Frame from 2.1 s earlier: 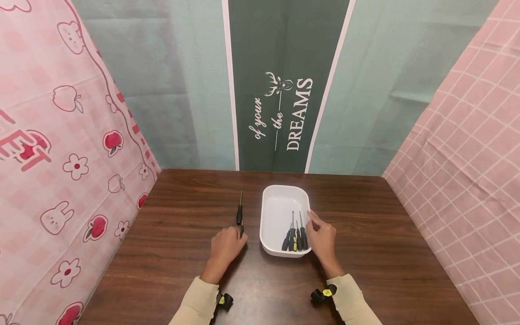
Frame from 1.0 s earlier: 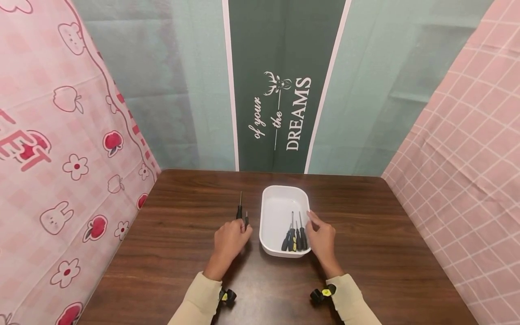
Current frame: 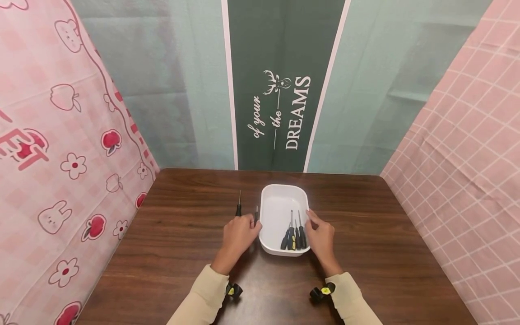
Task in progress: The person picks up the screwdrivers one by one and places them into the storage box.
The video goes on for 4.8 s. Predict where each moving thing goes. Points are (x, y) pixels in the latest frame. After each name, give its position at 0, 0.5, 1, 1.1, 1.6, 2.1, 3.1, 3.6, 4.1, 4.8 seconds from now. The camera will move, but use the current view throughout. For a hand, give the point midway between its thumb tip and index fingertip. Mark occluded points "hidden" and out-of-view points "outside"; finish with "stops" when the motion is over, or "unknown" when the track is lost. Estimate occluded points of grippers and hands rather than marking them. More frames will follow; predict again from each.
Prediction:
short black screwdriver: (256, 217) (265, 217) (267, 215) (267, 215) (273, 215) (277, 215) (286, 219) (286, 222) (286, 225) (285, 230)
left hand: (259, 228) (267, 228) (269, 227) (269, 227) (275, 227) (280, 226) (289, 231) (288, 234) (289, 237) (288, 241)

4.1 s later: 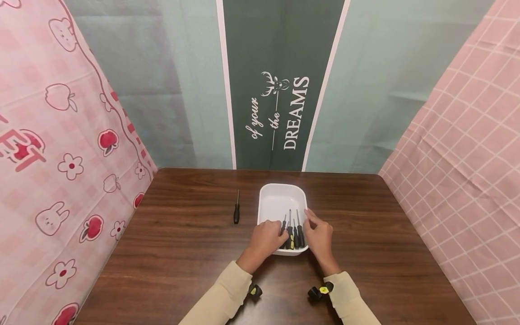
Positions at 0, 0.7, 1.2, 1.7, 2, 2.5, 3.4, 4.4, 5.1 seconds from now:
short black screwdriver: (284, 225) (283, 230) (283, 232) (283, 231) (282, 230) (281, 230) (280, 230) hidden (277, 238)

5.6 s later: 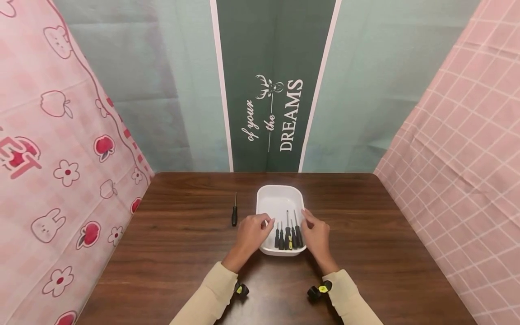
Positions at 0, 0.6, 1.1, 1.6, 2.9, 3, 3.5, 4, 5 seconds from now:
left hand: (277, 224) (269, 221) (261, 217) (256, 216) (237, 216) stops

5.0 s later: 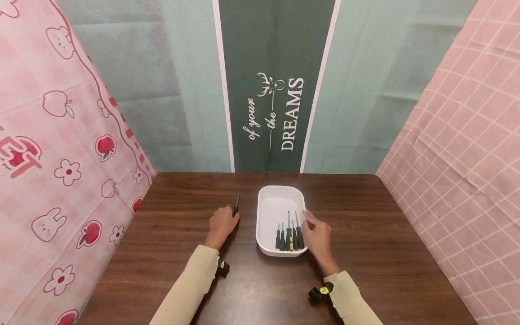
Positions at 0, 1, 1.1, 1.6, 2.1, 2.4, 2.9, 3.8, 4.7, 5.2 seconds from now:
long black screwdriver: (236, 209) (235, 210) (235, 210) (235, 210) (235, 212) (234, 210) (237, 209) (245, 207) (250, 207) (255, 209)
left hand: (239, 215) (238, 218) (238, 218) (238, 221) (237, 220) (237, 218) (241, 217) (249, 215) (254, 216) (259, 217)

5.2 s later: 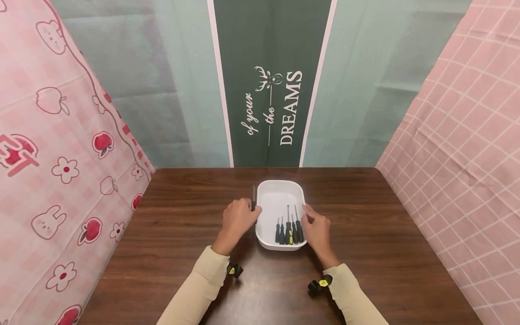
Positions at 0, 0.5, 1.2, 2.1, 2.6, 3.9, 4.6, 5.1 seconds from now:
long black screwdriver: (253, 205) (260, 208) (265, 211) (270, 212) stops
left hand: (258, 213) (265, 216) (270, 220) (274, 221) (276, 223) (276, 226) stops

